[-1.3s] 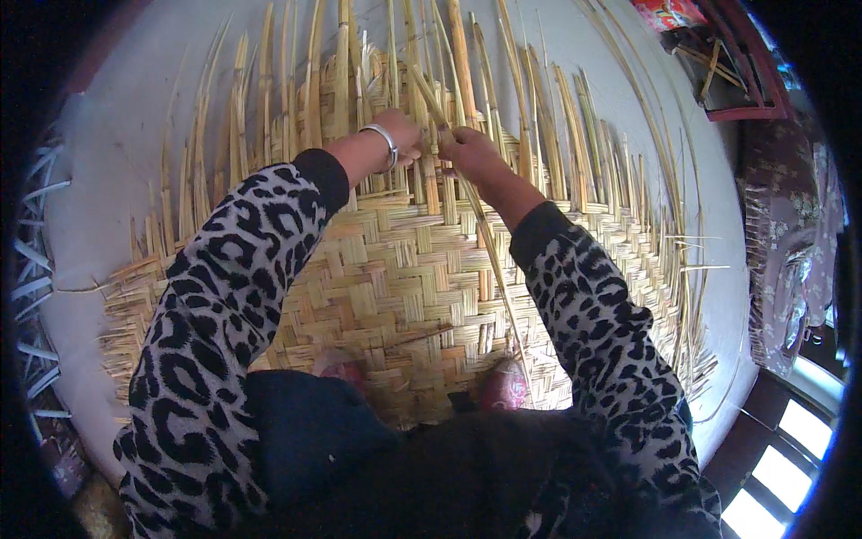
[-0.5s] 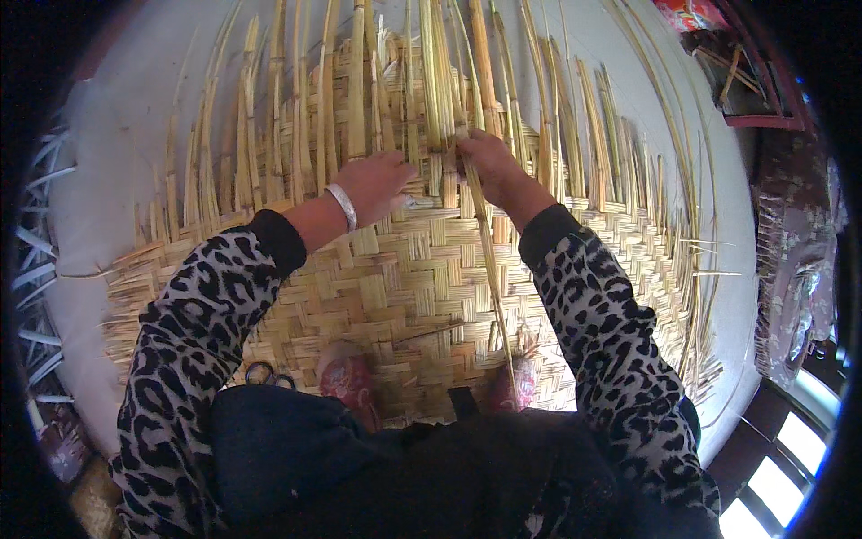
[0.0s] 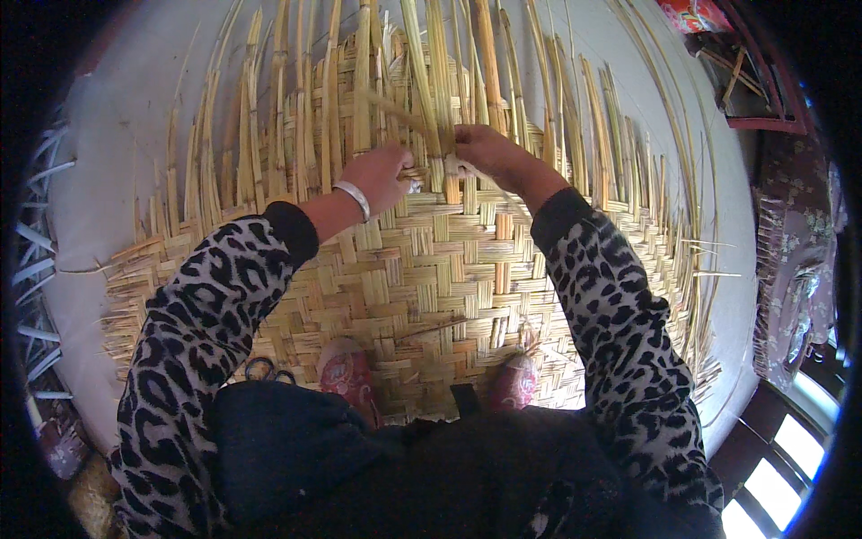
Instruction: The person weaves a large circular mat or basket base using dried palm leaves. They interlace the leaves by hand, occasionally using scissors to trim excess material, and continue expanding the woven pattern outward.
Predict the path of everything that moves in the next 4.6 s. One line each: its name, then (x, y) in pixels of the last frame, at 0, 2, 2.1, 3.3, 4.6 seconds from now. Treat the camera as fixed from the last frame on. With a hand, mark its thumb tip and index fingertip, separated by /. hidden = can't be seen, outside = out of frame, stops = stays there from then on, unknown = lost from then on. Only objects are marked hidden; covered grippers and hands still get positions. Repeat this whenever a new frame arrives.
long dried palm strip: (455, 156) (415, 178) (414, 178) (466, 183) (484, 177)
left hand: (407, 179)/(402, 164) (367, 132)/(362, 138) (370, 137)/(363, 141) (371, 198)/(384, 173) (403, 185)/(409, 174)
right hand: (447, 150)/(435, 150) (391, 167)/(403, 164) (390, 167)/(403, 164) (487, 186)/(494, 175) (520, 176)/(523, 171)

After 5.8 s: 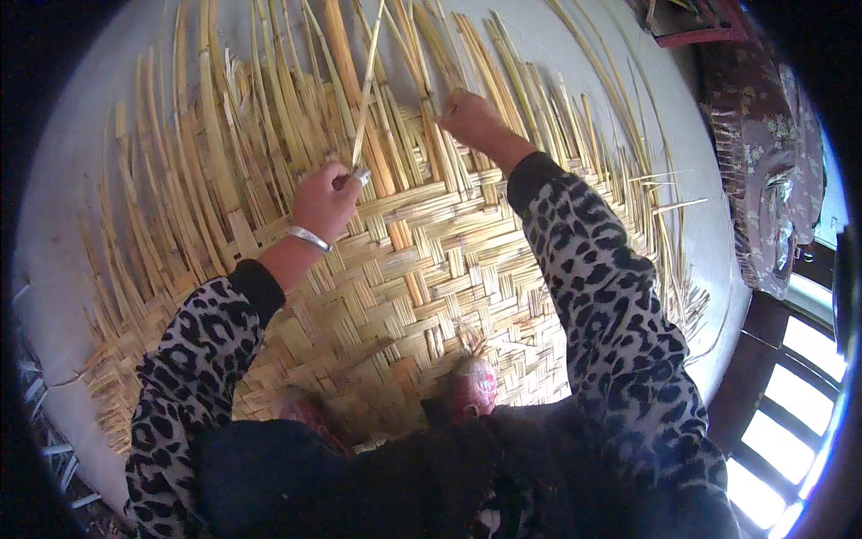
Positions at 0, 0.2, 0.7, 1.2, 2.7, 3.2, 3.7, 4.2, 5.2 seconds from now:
long dried palm strip: (353, 168) (355, 166) (354, 167) (354, 169) (347, 166) (375, 179) (385, 171) (413, 176) (407, 183)
bunch of partly woven palm strips: (431, 108) (433, 115) (441, 114) (439, 118) (434, 118) (436, 95) (445, 89) (432, 106) (432, 106)
left hand: (358, 179)/(349, 184) (359, 179)/(352, 183) (356, 181)/(351, 184) (358, 181)/(352, 186) (354, 177)/(349, 181) (364, 192)/(367, 179) (365, 190)/(365, 188) (357, 196)/(361, 185) (349, 220)/(361, 194)
right hand: (439, 122)/(449, 106) (442, 131)/(447, 123) (446, 146)/(451, 140) (455, 149)/(466, 136) (429, 144)/(428, 139) (432, 116)/(413, 110) (444, 109)/(442, 103) (477, 155)/(480, 151) (460, 191)/(471, 161)

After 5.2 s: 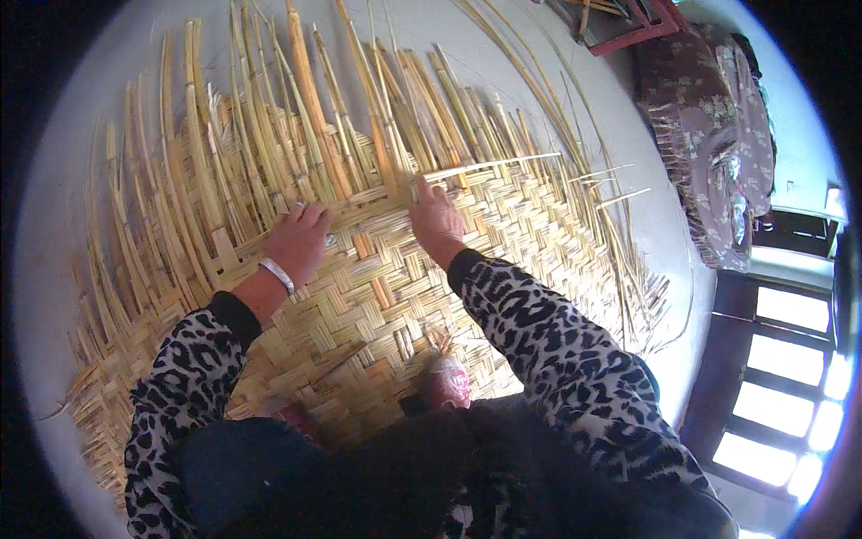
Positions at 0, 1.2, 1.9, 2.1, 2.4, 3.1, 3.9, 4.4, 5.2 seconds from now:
black-handled scissors: hidden hidden (233, 468) (233, 468) (233, 468) (233, 468) (235, 471) (248, 484) (126, 439)
long dried palm strip: (366, 202) (266, 245) (181, 289) (176, 296) (141, 321) (100, 379) (83, 421) (80, 438) (86, 440)
left hand: (318, 237)/(327, 214) (279, 289)/(261, 256) (91, 372)/(87, 371) (98, 373)/(96, 375) (91, 371)/(92, 376) (71, 410)/(74, 411) (70, 428)/(71, 422) (72, 439)/(75, 437) (80, 454)/(81, 448)
right hand: (413, 207)/(421, 179) (314, 248)/(291, 221) (316, 263)/(292, 236) (318, 270)/(298, 244) (304, 261)/(282, 241) (177, 347)/(164, 349) (244, 463)/(232, 459) (257, 482)/(248, 462) (123, 456)/(145, 449)

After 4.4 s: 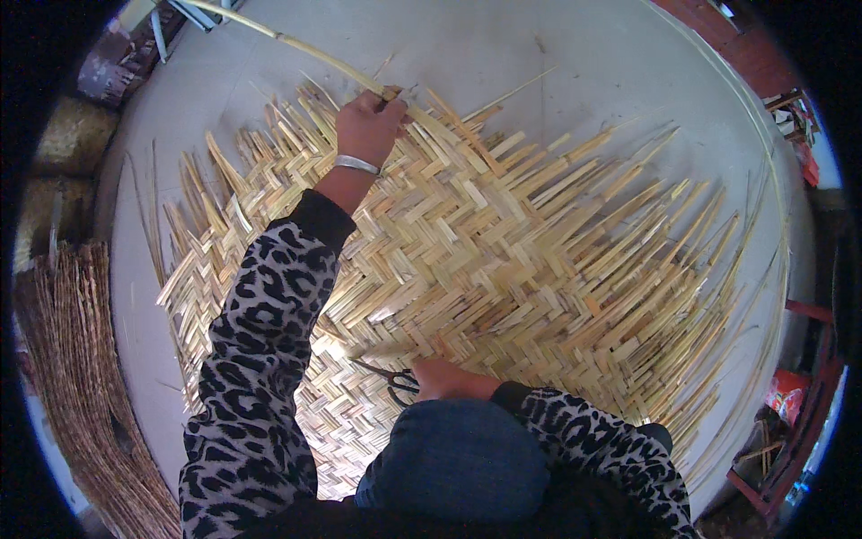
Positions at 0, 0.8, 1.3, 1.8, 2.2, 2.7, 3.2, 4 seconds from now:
black-handled scissors: (391, 379) (454, 241) (434, 204) (484, 305) (515, 373) stops
long dried palm strip: (509, 195) (518, 213) (519, 212) (622, 394) stops
shorter tapered palm strip: hidden hidden hidden (292, 77) (617, 222) (696, 342) (728, 346) (760, 434)
left hand: (401, 102)/(396, 105) (389, 118)/(387, 115) (384, 138)/(378, 135) (444, 168)/(440, 159) (581, 304)/(579, 299) (624, 364)/(608, 362) (664, 376)/(647, 378) (731, 447)/(729, 441)
right hand: (415, 400)/(421, 378) (440, 239)/(439, 266) (427, 187)/(423, 235) (486, 315)/(503, 312) (604, 308)/(601, 293) (647, 352)/(643, 356) (695, 348)/(691, 345) (752, 442)/(753, 427)

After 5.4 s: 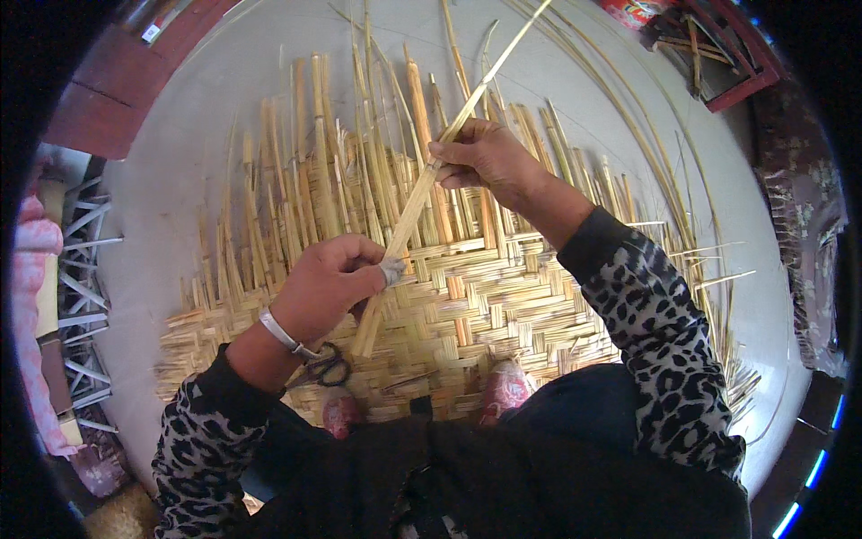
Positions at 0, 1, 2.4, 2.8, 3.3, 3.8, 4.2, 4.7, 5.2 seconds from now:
shorter tapered palm strip: (442, 148) (504, 167) (503, 209) (512, 212) (523, 218) (559, 209) (568, 269) (552, 293) (600, 274)
left hand: (391, 274)/(384, 273) (382, 302)/(378, 297) (384, 310)/(382, 302) (382, 312)/(382, 304) (373, 308)/(373, 302) (448, 257)/(441, 256) (439, 300)/(437, 296) (442, 286)/(435, 261) (429, 288)/(431, 256)
right hand: (434, 144)/(435, 152) (538, 129)/(534, 134) (581, 154)/(578, 157) (590, 161)/(588, 165) (618, 166)/(618, 171) (561, 208)/(541, 203) (539, 267)/(527, 267) (557, 283)/(541, 290) (571, 235)/(560, 232)

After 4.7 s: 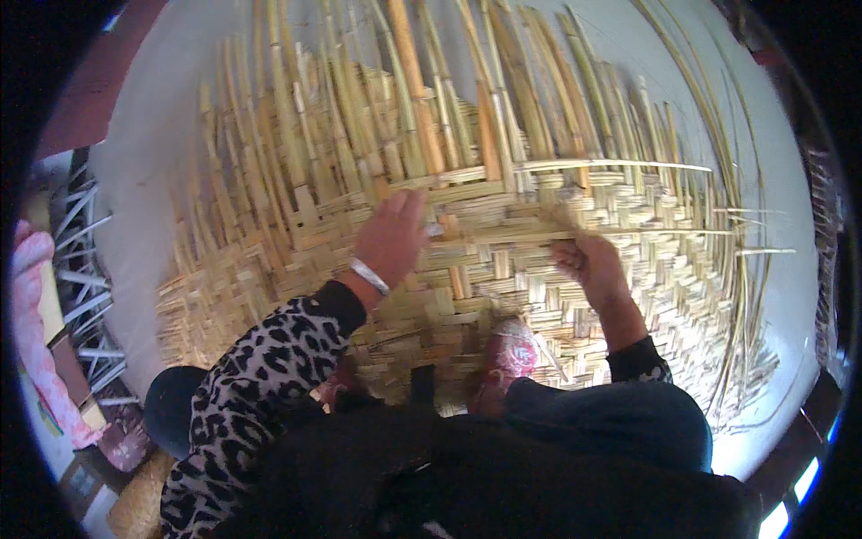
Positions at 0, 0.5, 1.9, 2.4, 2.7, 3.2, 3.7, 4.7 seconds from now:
long dried palm strip: (461, 175) (461, 175) (515, 165) (508, 170) (506, 170) (554, 168) (498, 132) (500, 134)
shorter tapered palm strip: (572, 236) (632, 219) stops
left hand: (432, 226)/(424, 196) (420, 228)/(420, 190) (341, 205)/(342, 192) (387, 222)/(398, 183) (386, 222)/(399, 184) (536, 176)/(535, 159) (516, 148)/(503, 153) (516, 147)/(509, 154)
right hand: (580, 227)/(559, 234) (599, 169)/(585, 163) (561, 162)/(547, 172) (577, 170)/(564, 174) (577, 162)/(564, 166) (631, 157)/(608, 166) (557, 123)/(562, 111) (537, 141)/(546, 132)

